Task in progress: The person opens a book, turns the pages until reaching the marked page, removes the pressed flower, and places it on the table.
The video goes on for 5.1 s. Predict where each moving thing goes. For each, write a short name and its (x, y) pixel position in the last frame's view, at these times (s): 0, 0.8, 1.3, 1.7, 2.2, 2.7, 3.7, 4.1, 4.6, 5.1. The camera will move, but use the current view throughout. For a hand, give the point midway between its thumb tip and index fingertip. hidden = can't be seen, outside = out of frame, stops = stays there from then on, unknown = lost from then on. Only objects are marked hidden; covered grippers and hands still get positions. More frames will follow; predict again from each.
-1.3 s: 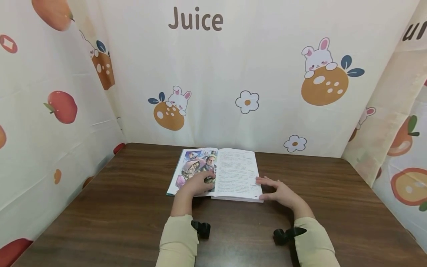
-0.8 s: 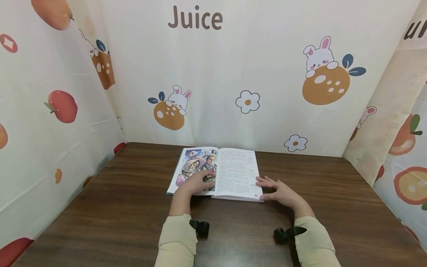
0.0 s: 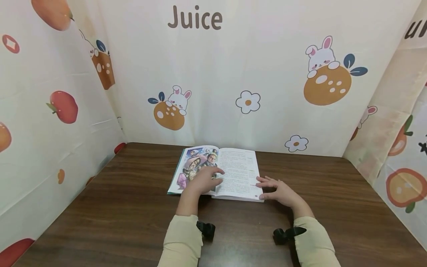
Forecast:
left hand: (223, 178) (243, 192) (243, 179) (222, 162) (196, 156) (179, 168) (178, 181) (214, 179) (213, 182) (211, 175)
right hand: (258, 192) (257, 183) (265, 175) (264, 176) (263, 176) (263, 176) (263, 178) (263, 178) (262, 180) (259, 191)

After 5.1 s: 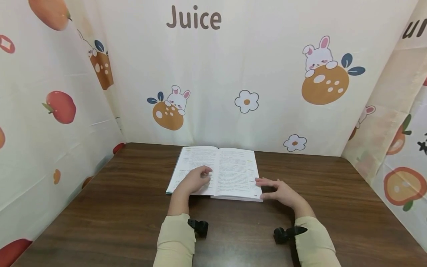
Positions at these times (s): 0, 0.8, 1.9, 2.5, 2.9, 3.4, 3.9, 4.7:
left hand: (211, 175) (212, 170) (245, 193) (250, 181) (229, 164) (196, 158) (179, 167) (170, 187)
right hand: (258, 190) (258, 193) (257, 184) (269, 170) stops

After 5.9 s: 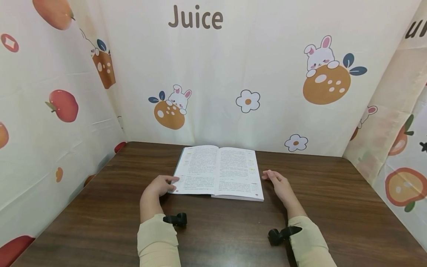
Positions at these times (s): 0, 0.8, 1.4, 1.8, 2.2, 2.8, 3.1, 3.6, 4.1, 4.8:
left hand: (175, 185) (179, 183) (208, 170) (209, 171) (210, 171) (241, 187) (245, 192) (254, 184) (235, 165) (201, 156)
right hand: (267, 172) (258, 187) (258, 195) (257, 192) (257, 192) (256, 185) (257, 181) (266, 170) (263, 172) (261, 175)

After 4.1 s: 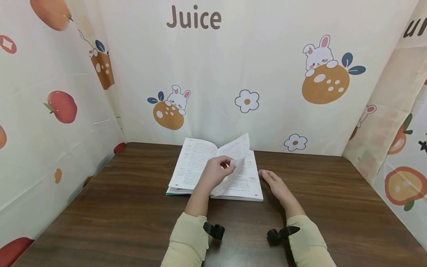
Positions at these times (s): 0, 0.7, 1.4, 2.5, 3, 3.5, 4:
left hand: (235, 166) (200, 157) (172, 178) (205, 175) (215, 187) (217, 186) (221, 184)
right hand: (262, 172) (260, 175) (259, 176) (257, 180) (257, 180) (257, 184) (259, 188)

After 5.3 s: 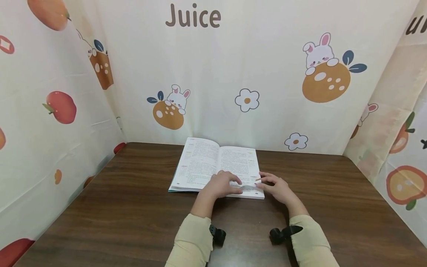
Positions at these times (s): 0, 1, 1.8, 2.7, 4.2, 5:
left hand: (242, 190) (242, 185) (207, 160) (175, 178) (213, 175) (216, 175)
right hand: (258, 185) (268, 169) (261, 174) (258, 180) (258, 180) (258, 188)

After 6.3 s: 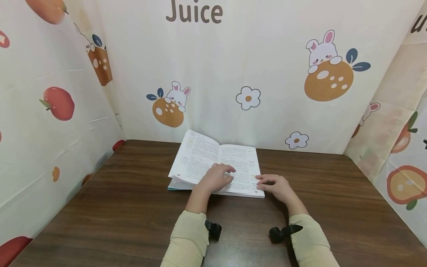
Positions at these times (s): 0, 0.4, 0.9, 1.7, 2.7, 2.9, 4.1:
left hand: (235, 176) (246, 186) (243, 186) (226, 162) (179, 163) (175, 170) (205, 171)
right hand: (258, 188) (258, 184) (262, 174) stops

